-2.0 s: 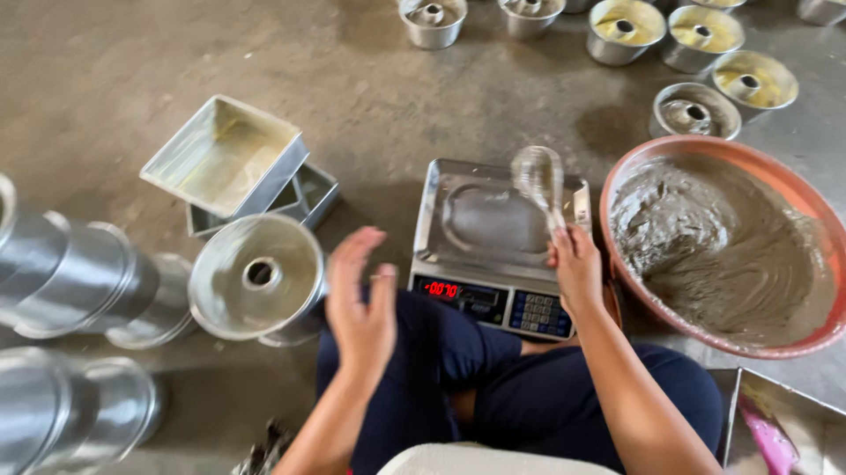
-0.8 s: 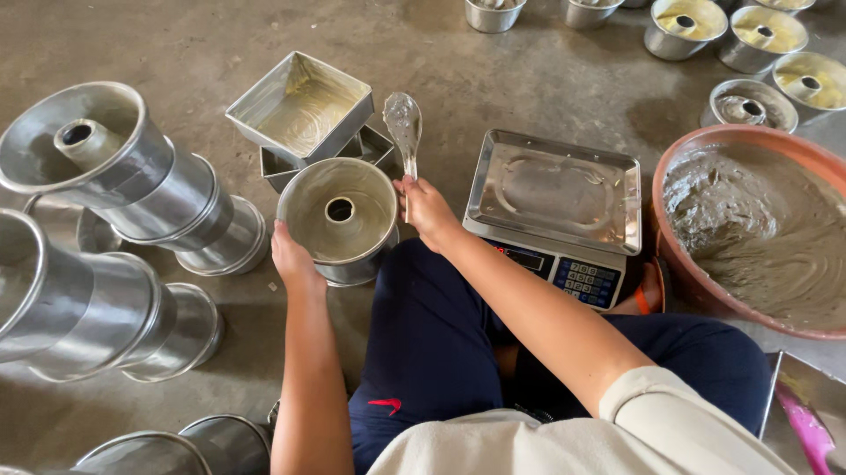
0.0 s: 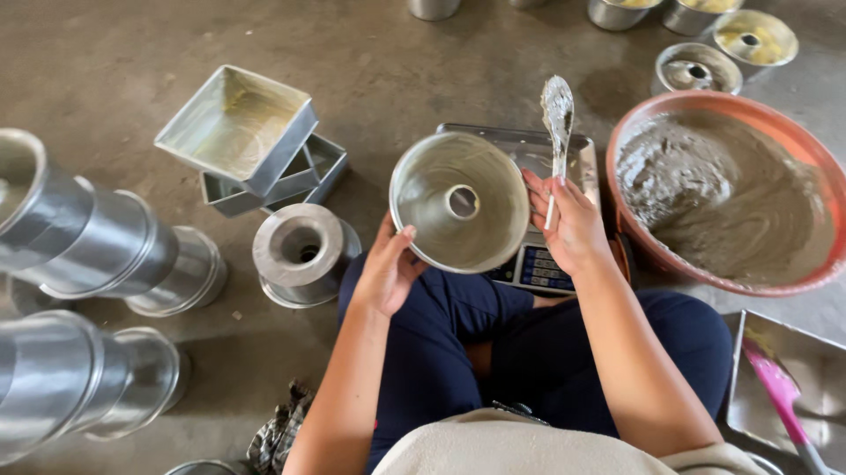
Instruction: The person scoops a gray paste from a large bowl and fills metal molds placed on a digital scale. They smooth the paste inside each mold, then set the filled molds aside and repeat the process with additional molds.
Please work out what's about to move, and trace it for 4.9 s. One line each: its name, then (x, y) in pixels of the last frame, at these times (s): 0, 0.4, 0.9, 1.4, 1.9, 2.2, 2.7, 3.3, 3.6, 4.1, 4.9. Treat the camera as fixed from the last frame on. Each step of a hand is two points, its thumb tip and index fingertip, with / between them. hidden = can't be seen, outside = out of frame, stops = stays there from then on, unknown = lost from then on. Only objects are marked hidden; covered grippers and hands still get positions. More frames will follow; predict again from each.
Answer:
small round metal tube mold: (460, 203) (525, 225) (440, 215) (258, 281) (224, 316) (220, 326) (223, 328) stops
paste-coated white spoon: (558, 135) (622, 179) (529, 135) (301, 166) (258, 208) (255, 216) (257, 220) (262, 222) stops
left hand: (409, 229)/(405, 204) (477, 240)/(480, 226) (387, 247)/(395, 230) (205, 347)/(224, 315) (162, 387)/(195, 351) (158, 396)/(194, 355) stops
right hand: (559, 179)/(546, 191) (616, 211)/(598, 203) (535, 175)/(509, 176) (327, 202)/(311, 204) (286, 238)/(277, 243) (282, 247)/(272, 253) (283, 250)/(272, 252) (287, 252)/(277, 252) (288, 252)/(277, 252) (291, 253)/(279, 253) (288, 258)/(278, 260)

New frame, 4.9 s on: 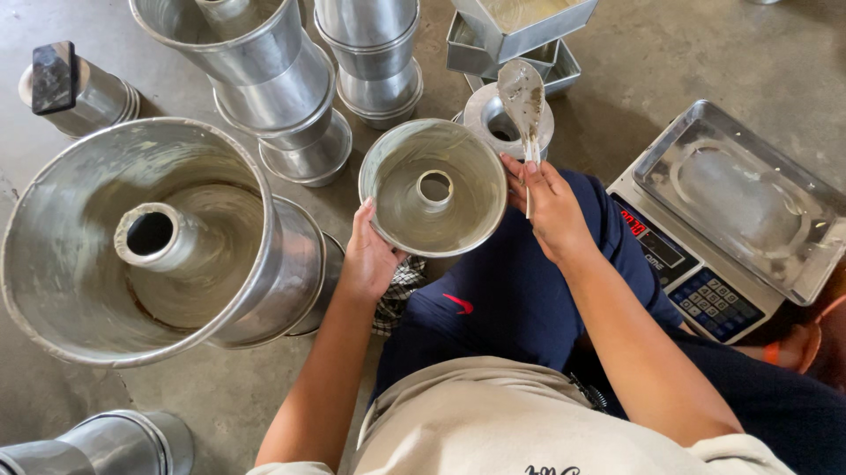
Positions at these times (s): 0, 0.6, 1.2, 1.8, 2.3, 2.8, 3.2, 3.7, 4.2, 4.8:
paste-coated white spoon: (526, 121) (540, 115) (459, 193) (452, 203) (453, 217) (455, 227) (466, 220) (471, 215) stops
right hand: (531, 163)/(509, 159) (554, 168)/(537, 168) (494, 236)/(490, 223) (492, 240)/(491, 226) (504, 232)/(495, 216) (496, 237)/(491, 212) (500, 227)/(499, 197) (518, 202)/(535, 163) (526, 193)/(523, 165) (526, 191)/(512, 170)

